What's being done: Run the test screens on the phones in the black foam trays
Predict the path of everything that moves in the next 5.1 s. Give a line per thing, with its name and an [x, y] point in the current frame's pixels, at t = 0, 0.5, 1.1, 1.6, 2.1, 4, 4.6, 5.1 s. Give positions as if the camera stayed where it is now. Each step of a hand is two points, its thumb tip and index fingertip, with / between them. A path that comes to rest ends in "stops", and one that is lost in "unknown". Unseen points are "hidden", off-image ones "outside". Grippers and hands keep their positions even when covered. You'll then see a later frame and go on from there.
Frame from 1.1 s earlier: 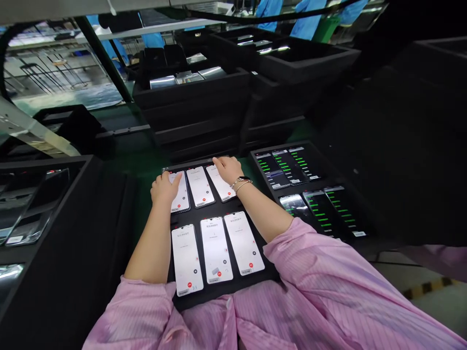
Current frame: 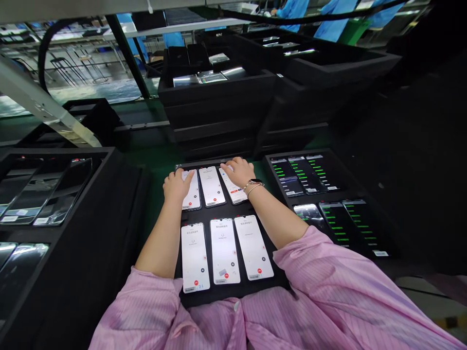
smartphone with white label: [191, 191] [191, 191] [191, 191] [191, 191] [194, 193] [175, 193] [194, 192] [195, 193]
smartphone with white label: [234, 184] [234, 184] [237, 186] [239, 186] [239, 186] hidden hidden [249, 181]
left hand: [190, 171]/[182, 171] [190, 171]/[182, 170] [193, 171]/[186, 172] [192, 170]/[187, 172] [192, 170]/[188, 173] [165, 170]/[153, 157] [191, 184]/[180, 169] [199, 199]/[186, 181]
right hand: [221, 164]/[224, 166] [224, 160]/[226, 169] [231, 156]/[230, 170] [233, 167]/[232, 165] [232, 162]/[233, 166] unknown

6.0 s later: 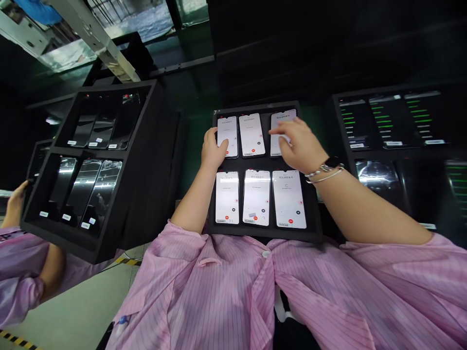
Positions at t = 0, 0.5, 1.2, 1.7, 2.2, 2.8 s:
left hand: [224, 141]/[219, 126] [223, 140]/[218, 126] [228, 212]/[218, 185] [250, 228]/[245, 209] [246, 226]/[242, 203] [239, 218]/[233, 194]
right hand: [280, 141]/[270, 136] [284, 157]/[294, 126] [323, 182]/[342, 159] [287, 226]/[275, 215] [326, 218]/[314, 211] [301, 148]/[294, 135]

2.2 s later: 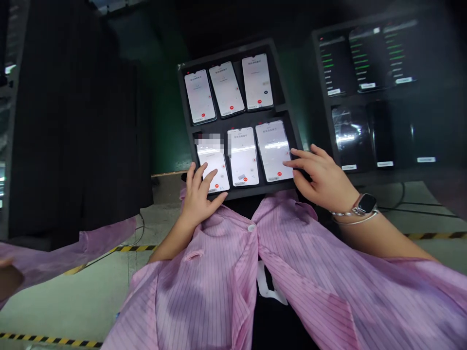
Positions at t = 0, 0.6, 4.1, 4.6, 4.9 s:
smartphone with white label: [274, 151] [274, 151] [306, 143] [285, 145] [283, 145]
left hand: [225, 193]/[218, 172] [216, 187]/[207, 163] unknown
right hand: [298, 171]/[286, 166] [274, 103]/[266, 89] [336, 91]/[287, 128] [289, 127]/[281, 122] [285, 132]/[278, 119]

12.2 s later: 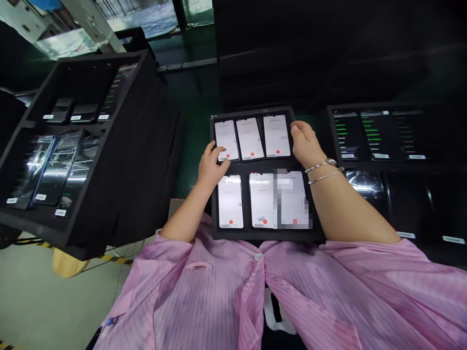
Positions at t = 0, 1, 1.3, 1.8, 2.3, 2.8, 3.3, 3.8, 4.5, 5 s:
left hand: [222, 161]/[225, 151] [250, 165]/[241, 143] [229, 227]/[226, 202] [238, 230]/[232, 212] [233, 232]/[233, 221] [235, 166]/[224, 153] [233, 180]/[222, 162] [225, 220]/[221, 197] [240, 239]/[236, 219] [243, 166]/[234, 171]
right hand: [292, 129]/[288, 123] [326, 148]/[307, 147] [306, 230]/[295, 224] [278, 242]/[268, 225] [315, 239]/[303, 229] [280, 163]/[273, 154] [262, 177]/[251, 165] [285, 241]/[281, 221] [274, 236]/[271, 214] [262, 166]/[272, 170]

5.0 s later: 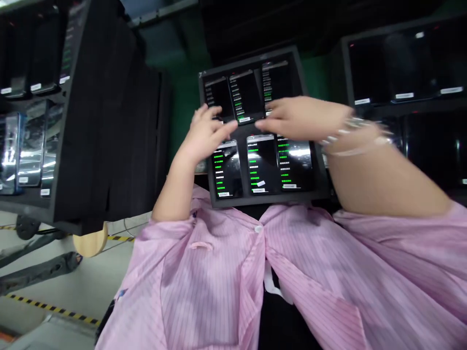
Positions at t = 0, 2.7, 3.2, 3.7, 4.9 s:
left hand: [235, 127]/[226, 136] [244, 199]/[231, 180] [246, 203]/[230, 179] [225, 201]/[213, 181] [232, 197]/[220, 177]

